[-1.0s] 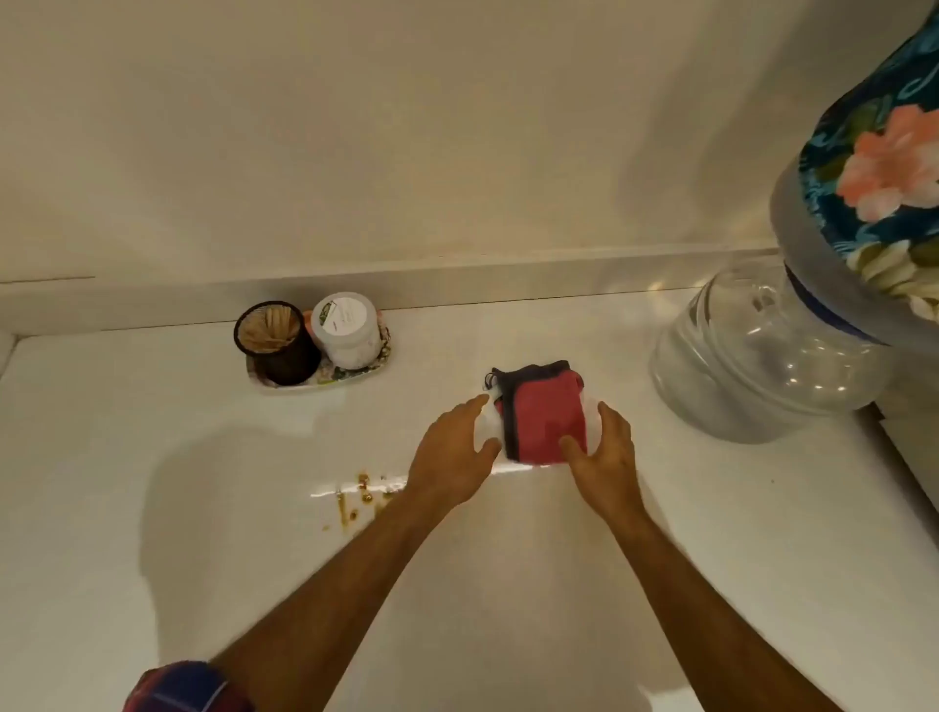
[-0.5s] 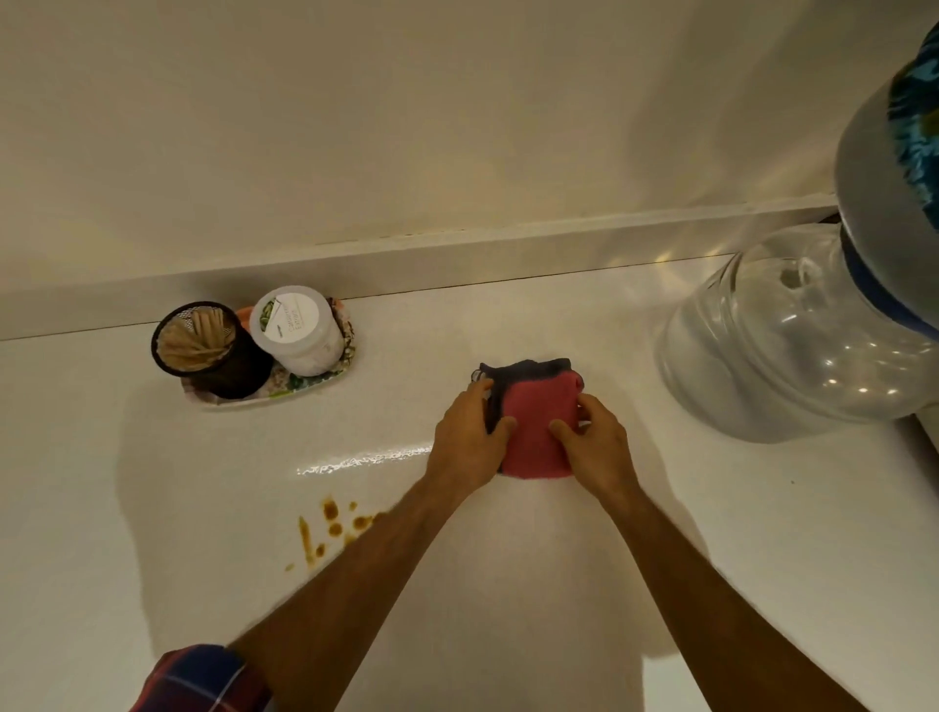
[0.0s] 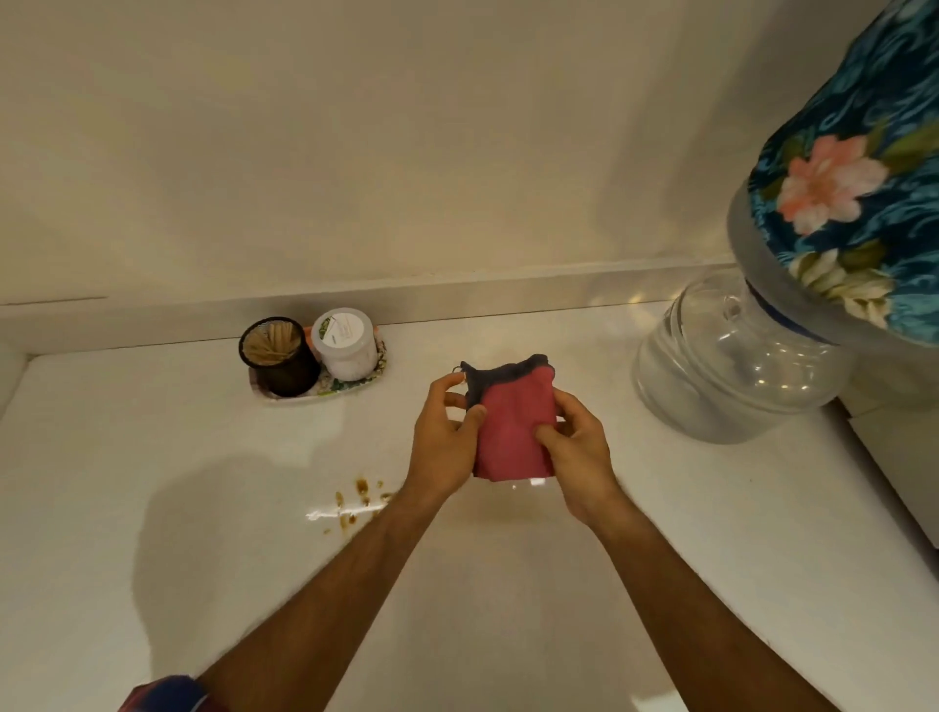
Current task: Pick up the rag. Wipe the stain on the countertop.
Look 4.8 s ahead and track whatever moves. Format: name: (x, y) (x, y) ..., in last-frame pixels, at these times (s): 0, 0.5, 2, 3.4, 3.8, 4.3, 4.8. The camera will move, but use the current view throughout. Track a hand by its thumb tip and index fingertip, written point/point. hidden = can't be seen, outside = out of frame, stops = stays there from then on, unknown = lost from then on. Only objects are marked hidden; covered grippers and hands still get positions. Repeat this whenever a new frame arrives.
red rag with dark trim: (512, 420) (475, 524) (431, 439) (493, 500) (337, 472) (410, 597) (438, 441)
left hand: (478, 402)/(465, 374) (431, 528)/(423, 477) (312, 568)/(286, 507) (319, 582)/(275, 508) (308, 572)/(260, 503) (316, 589)/(279, 516) (323, 589)/(271, 511)
right hand: (536, 425)/(537, 389) (510, 551)/(496, 495) (411, 465)/(426, 423) (476, 537)/(490, 480) (319, 506)/(322, 464) (414, 640)/(407, 579) (409, 460)/(426, 424)

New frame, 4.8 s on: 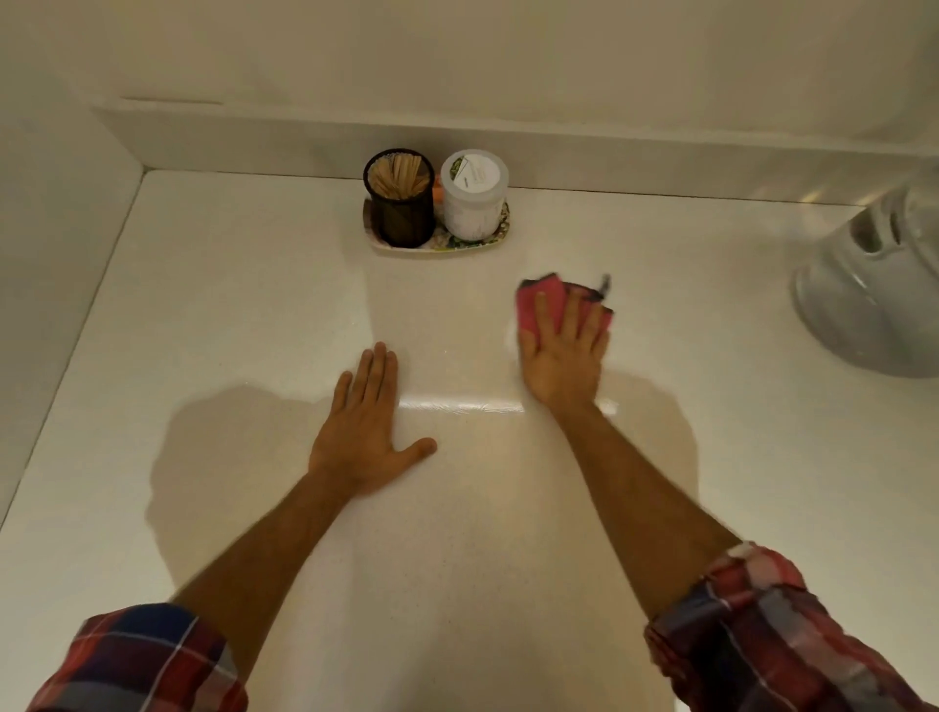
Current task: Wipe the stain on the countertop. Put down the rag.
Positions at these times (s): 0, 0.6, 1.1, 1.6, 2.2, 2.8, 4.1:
red rag with dark trim: (562, 317) (449, 401) (620, 322) (402, 333) (649, 385) (618, 491) (712, 318)
left hand: (436, 438)/(388, 355) (437, 442)/(389, 356) (437, 436)/(389, 354) (439, 436)/(381, 349) (436, 438)/(390, 356) (477, 453)/(446, 384) (677, 343)/(679, 302)
right hand: (529, 332)/(549, 299) (450, 445)/(432, 401) (580, 338)/(602, 302) (391, 376)/(386, 333) (610, 419)/(646, 364) (625, 481)/(592, 463) (764, 301)/(747, 284)

